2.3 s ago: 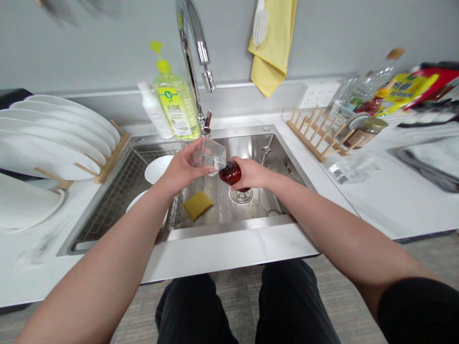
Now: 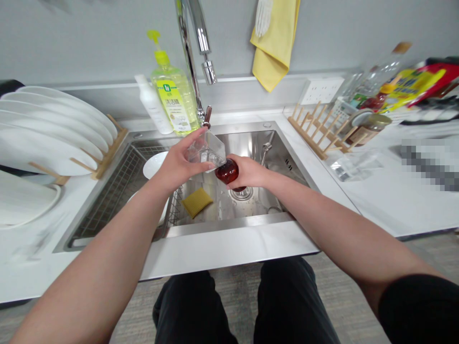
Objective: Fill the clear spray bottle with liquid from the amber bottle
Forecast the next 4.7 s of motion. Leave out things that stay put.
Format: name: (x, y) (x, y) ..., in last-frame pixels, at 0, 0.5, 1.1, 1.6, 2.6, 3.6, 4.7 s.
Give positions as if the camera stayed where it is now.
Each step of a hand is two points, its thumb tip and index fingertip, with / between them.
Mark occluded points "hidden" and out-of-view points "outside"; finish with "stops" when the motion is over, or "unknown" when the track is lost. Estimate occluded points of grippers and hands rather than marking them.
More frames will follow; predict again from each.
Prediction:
clear square plastic bottle: (207, 151) (206, 151) (207, 151) (207, 152) (212, 135) (221, 124) (213, 136)
left hand: (216, 168)/(207, 130) (216, 167)/(208, 130) (217, 170)/(210, 130) (215, 169)/(207, 129) (220, 154)/(214, 111) (229, 146)/(225, 100) (222, 150)/(209, 111)
right hand: (227, 189)/(223, 167) (225, 190)/(221, 167) (225, 192)/(220, 169) (224, 192)/(219, 168) (222, 185)/(220, 159) (223, 180)/(223, 154) (225, 181)/(221, 153)

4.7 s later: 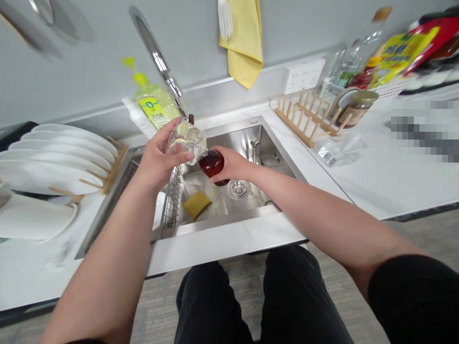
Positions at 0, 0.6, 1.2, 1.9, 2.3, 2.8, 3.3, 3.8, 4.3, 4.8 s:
clear square plastic bottle: (187, 143) (182, 156) (154, 214) (154, 220) (155, 220) (154, 219) (176, 228) (191, 226) (196, 226) (198, 227)
amber bottle: (214, 166) (218, 168) (225, 160) (331, 195) (354, 187) stops
white spray pump cap with tube: (57, 258) (57, 258) (57, 258) (57, 258) (57, 258) (57, 258) hidden hidden hidden (48, 272)
left hand: (195, 155)/(182, 121) (191, 169)/(180, 150) (157, 223)/(149, 207) (159, 233)/(144, 215) (158, 234)/(143, 212) (158, 234)/(142, 210) (177, 245)/(162, 214) (193, 250)/(184, 210) (35, 287)/(10, 287) (56, 273)/(47, 273)
right hand: (211, 182)/(205, 156) (212, 183)/(210, 158) (217, 173)/(218, 146) (317, 212)/(324, 170) (340, 200)/(358, 168) (376, 237)/(406, 210) (208, 256)/(209, 211) (192, 255)/(200, 212) (196, 248)/(204, 214) (196, 251)/(204, 214)

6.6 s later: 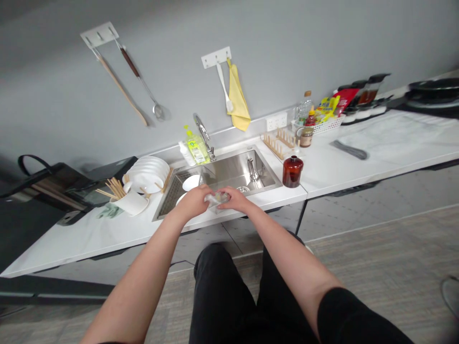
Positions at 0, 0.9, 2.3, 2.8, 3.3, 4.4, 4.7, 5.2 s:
clear square plastic bottle: (221, 199) (221, 197) (220, 198) (220, 198) (221, 199) (220, 199) (216, 199) (211, 199)
left hand: (209, 200)/(216, 196) (212, 200)/(214, 194) (210, 201)/(216, 193) (213, 199)/(214, 196) (215, 200)/(217, 195) (215, 201)/(214, 198) (215, 201)/(211, 189) (215, 209)/(207, 196)

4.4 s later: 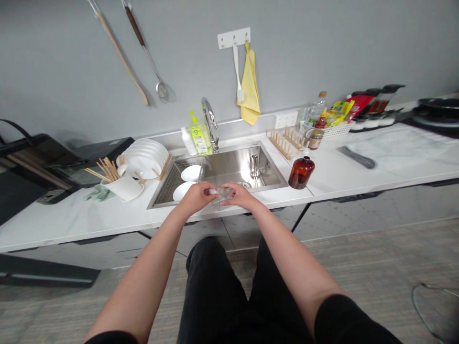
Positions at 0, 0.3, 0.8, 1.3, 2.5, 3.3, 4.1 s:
clear square plastic bottle: (223, 194) (220, 193) (215, 193) (145, 201) (137, 197) stops
white spray pump cap with tube: (213, 191) (213, 190) (211, 186) (142, 203) hidden hidden hidden
left hand: (219, 196)/(217, 192) (219, 196)/(215, 183) (218, 203)/(209, 189) (159, 201)/(141, 201) (150, 197)/(129, 197) stops
right hand: (220, 206)/(219, 189) (220, 203)/(219, 190) (221, 194)/(220, 185) (222, 191)/(221, 190) (230, 202)/(230, 204) (287, 190)/(292, 192) (292, 180)/(318, 170)

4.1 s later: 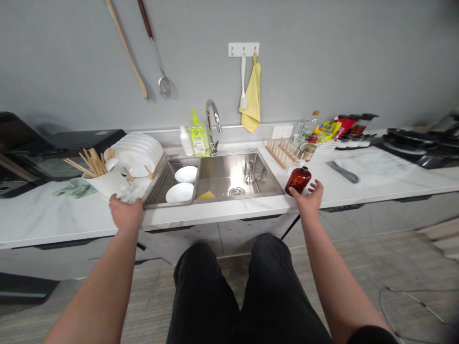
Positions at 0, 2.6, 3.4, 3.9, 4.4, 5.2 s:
clear square bottle with white cap: hidden hidden hidden (330, 266) (259, 276) (264, 286)
left hand: (141, 198)/(116, 194) (142, 197)/(116, 195) (143, 197)/(109, 193) (161, 206)/(143, 200) (259, 275)/(264, 260) (253, 290)/(242, 255)

